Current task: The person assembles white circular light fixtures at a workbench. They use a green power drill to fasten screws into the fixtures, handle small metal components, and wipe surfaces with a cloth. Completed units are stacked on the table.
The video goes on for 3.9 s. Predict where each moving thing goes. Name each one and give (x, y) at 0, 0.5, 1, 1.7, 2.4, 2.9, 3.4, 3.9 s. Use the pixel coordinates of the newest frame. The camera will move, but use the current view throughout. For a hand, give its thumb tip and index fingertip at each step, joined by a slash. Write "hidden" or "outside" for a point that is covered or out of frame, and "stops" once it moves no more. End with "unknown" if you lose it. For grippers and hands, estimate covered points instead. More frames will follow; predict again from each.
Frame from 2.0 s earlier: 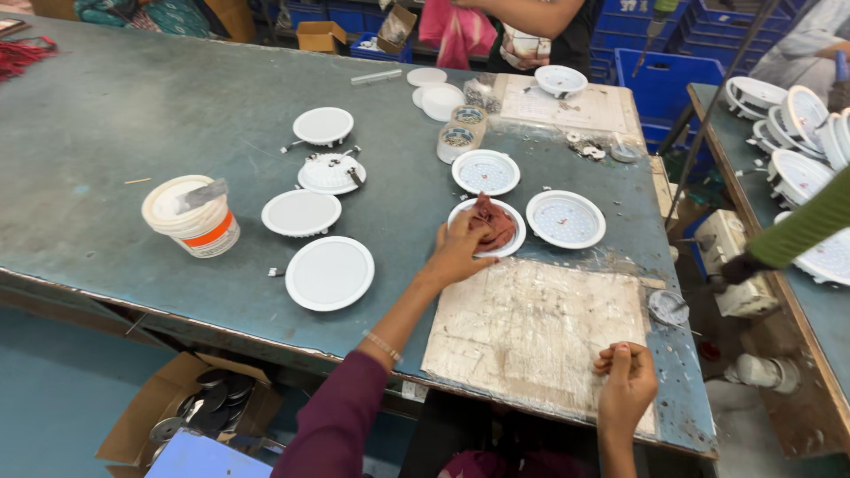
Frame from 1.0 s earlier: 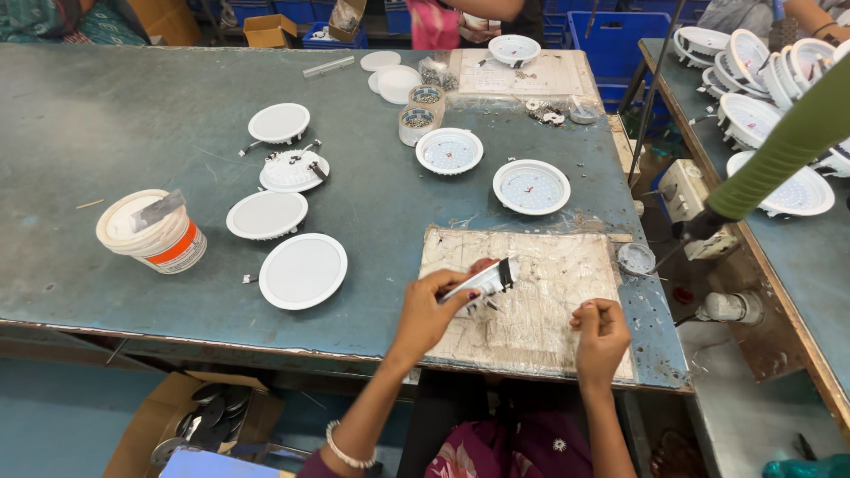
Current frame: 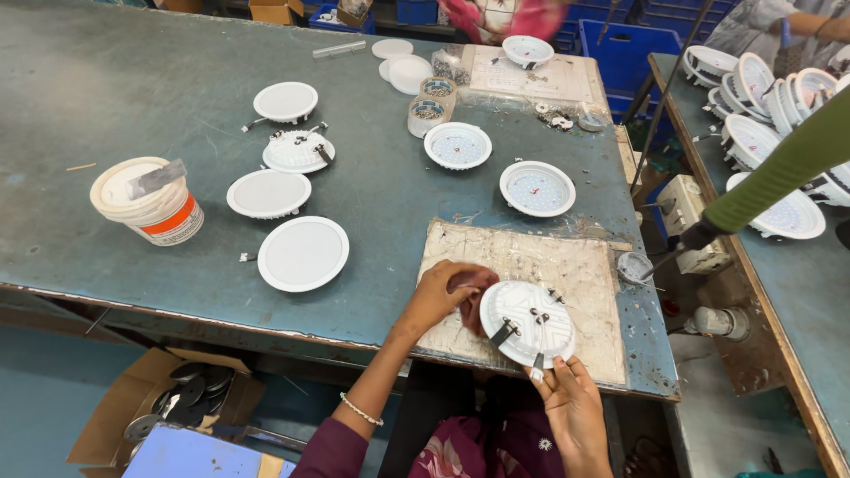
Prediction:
white round light fixture with black spring clips: (527, 324) (509, 325) (513, 324) stops
reddish-brown cloth: (473, 295) (434, 277) (441, 276) stops
green electric screwdriver: (781, 169) (781, 169) (753, 170) (647, 197) (630, 211) (620, 224) stops
small black cable clamp: (542, 319) (511, 326) (516, 326) (519, 327) (523, 327) stops
left hand: (469, 285)/(471, 268) (463, 290)/(472, 263) (505, 342)/(507, 329) (515, 336)/(513, 324) (519, 336)/(517, 326) stops
right hand: (561, 360)/(550, 347) (560, 358)/(546, 365) (834, 169)/(780, 141) (707, 237)/(610, 232) (685, 254)/(599, 242) (561, 240)/(571, 252) (572, 229)/(581, 241) (571, 228)/(582, 243)

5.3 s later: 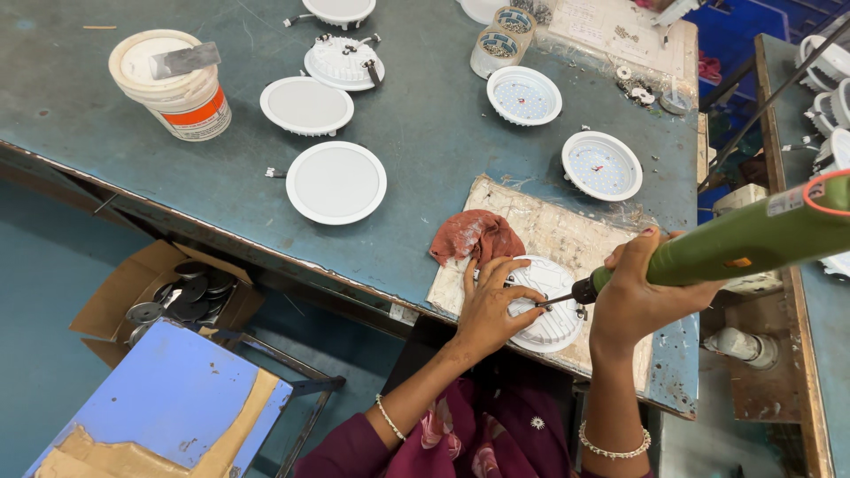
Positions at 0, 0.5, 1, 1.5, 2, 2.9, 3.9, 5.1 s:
green electric screwdriver: (730, 244) (757, 221) (758, 229) (744, 229) (740, 239) (745, 234) (720, 223) outside
small black cable clamp: (543, 304) (541, 300) (528, 286) (529, 288) (529, 288) (529, 290) (527, 293) (537, 294)
left hand: (543, 316)/(539, 307) (540, 310)/(536, 302) (523, 296)/(521, 284) (525, 297)/(521, 289) (524, 298)/(522, 288) (524, 297)/(520, 288) (523, 299)/(521, 290) (527, 301)/(527, 294)
right hand: (646, 231)/(705, 234) (757, 247)/(690, 214) (811, 268)/(687, 238) (776, 281)/(669, 247) (753, 300)/(651, 249) (757, 298)/(655, 249) (750, 291)/(645, 247) (691, 301)/(757, 288)

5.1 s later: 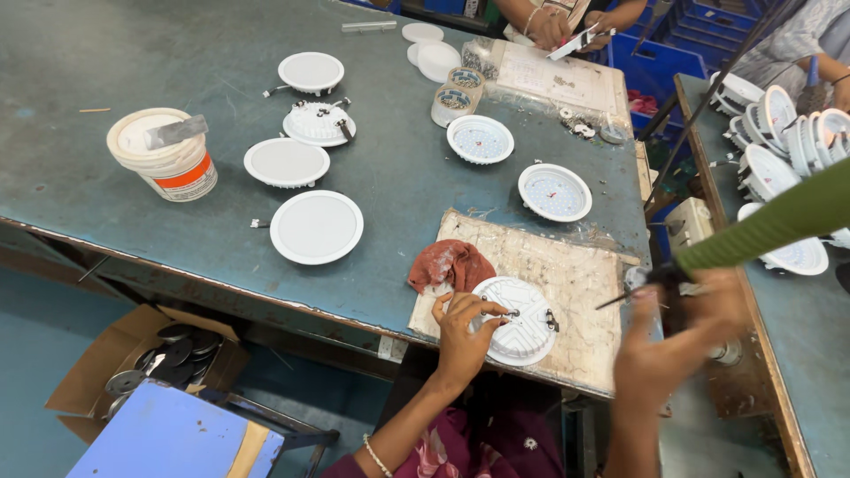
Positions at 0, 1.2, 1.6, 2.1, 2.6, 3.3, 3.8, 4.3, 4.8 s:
green electric screwdriver: (770, 223) (766, 199) (766, 199) (766, 199) (766, 199) (766, 199) outside outside (804, 282)
small black cable clamp: (513, 313) (516, 339) (516, 343) (540, 348) (566, 347) (556, 338) (568, 347) (569, 348) (563, 354)
left hand: (505, 322)/(503, 315) (508, 342)/(506, 336) (510, 347)/(506, 342) (537, 355)/(539, 346) (560, 354)/(562, 346) (555, 343)/(552, 337) (567, 353)/(564, 342) (568, 356)/(565, 347) (562, 360)/(560, 352)
right hand: (638, 298)/(688, 280) (522, 349)/(525, 342) (519, 353)/(522, 346) (543, 356)/(545, 345) (571, 354)/(570, 341) (700, 283)/(698, 280) outside/(804, 144) outside/(756, 219) (762, 298)/(716, 248)

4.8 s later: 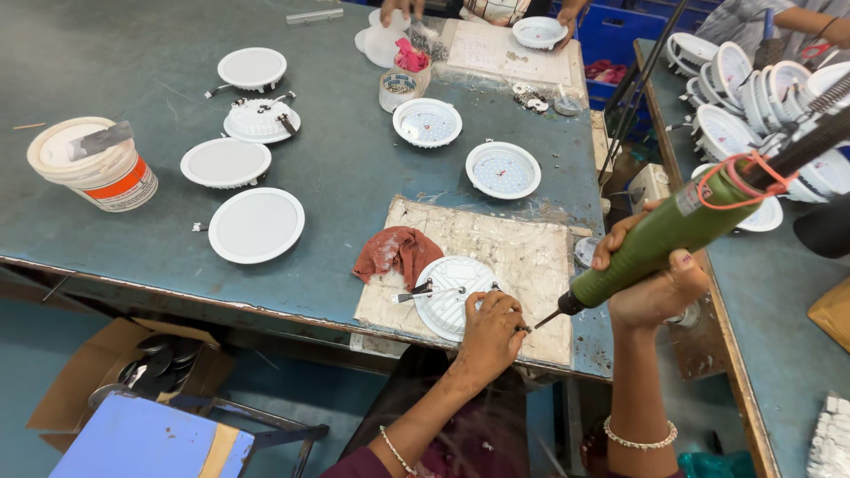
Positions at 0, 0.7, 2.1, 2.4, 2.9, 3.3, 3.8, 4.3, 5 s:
green electric screwdriver: (664, 232) (652, 233) (630, 246) (627, 247) (625, 245) (598, 245) (590, 244) (648, 225) (608, 207)
small black cable clamp: (525, 329) (526, 331) (527, 330) (528, 328) (528, 329) (530, 328) (530, 329) (524, 300) (443, 275)
left hand: (524, 336)/(521, 328) (524, 339)/(521, 334) (526, 335)/(524, 332) (526, 335)/(524, 331) (526, 336)/(525, 332) (528, 334)/(527, 331) (527, 334)/(526, 329) (515, 303)/(515, 299) (439, 274)/(442, 269)
right hand: (685, 255)/(647, 209) (692, 271)/(654, 233) (699, 274)/(654, 234) (699, 273)/(654, 235) (697, 275)/(656, 234) (684, 271)/(645, 233) (676, 256)/(637, 223) (660, 234)/(681, 204) (487, 283)/(483, 271)

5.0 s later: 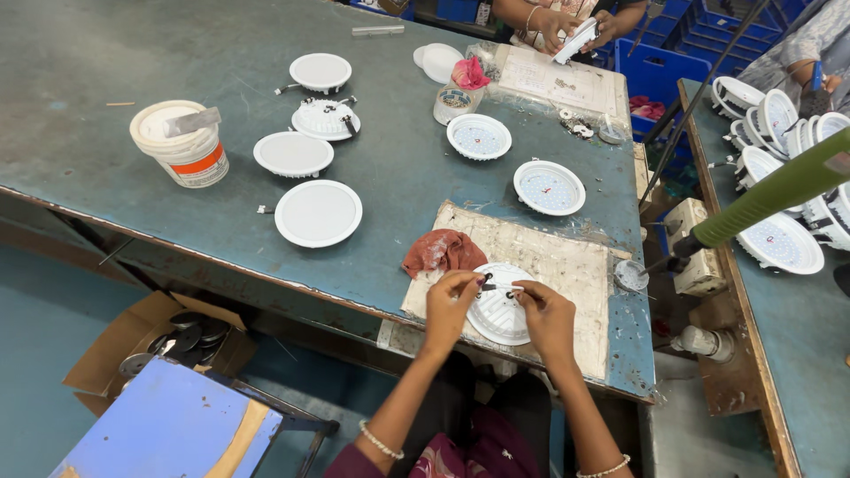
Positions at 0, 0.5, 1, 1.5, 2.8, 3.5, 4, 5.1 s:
green electric screwdriver: (777, 190) (777, 190) (777, 190) (777, 190) (777, 190) (777, 190) (777, 190) (602, 220)
small black cable clamp: (479, 283) (482, 278) (515, 295) (532, 312) (523, 306) stops
left hand: (476, 281)/(479, 277) (481, 275)/(488, 272) (509, 296)/(514, 291) (526, 314)/(527, 311) (523, 314)/(524, 300) (520, 309)/(524, 302) stops
right hand: (520, 296)/(517, 284) (530, 287)/(530, 283) (520, 331)/(523, 314) (543, 322)/(544, 308) (533, 312)/(530, 306) (535, 321)/(528, 308) (818, 188)/(807, 176) (709, 258)/(637, 229)

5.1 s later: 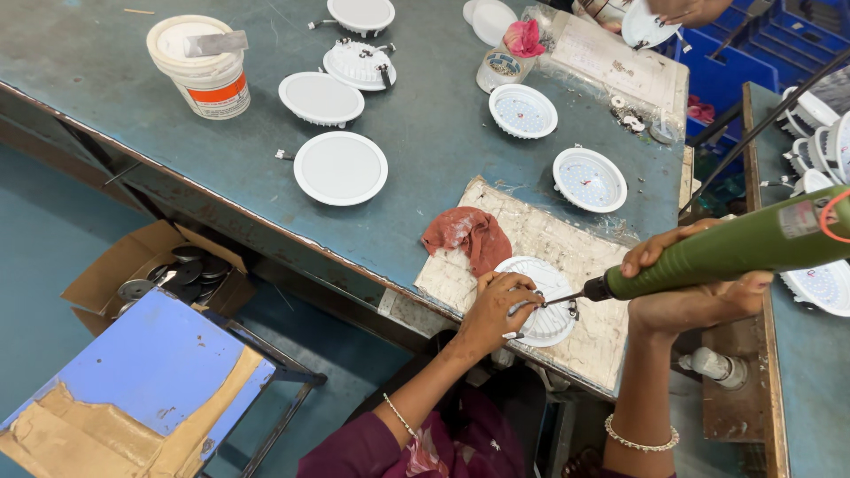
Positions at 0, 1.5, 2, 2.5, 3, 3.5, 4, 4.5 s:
green electric screwdriver: (733, 248) (706, 226) (704, 224) (721, 224) (709, 234) (703, 241) stops
left hand: (533, 309)/(540, 303) (533, 310)/(536, 302) (528, 301)/(533, 294) (519, 274)/(527, 262) (519, 277)/(528, 263) stops
right hand: (771, 292)/(688, 245) (747, 270)/(663, 232) (622, 227)/(642, 225) (655, 220)/(674, 222) (649, 222)/(665, 232) (638, 232)/(659, 237) (639, 228)/(661, 236) (649, 228)/(671, 231)

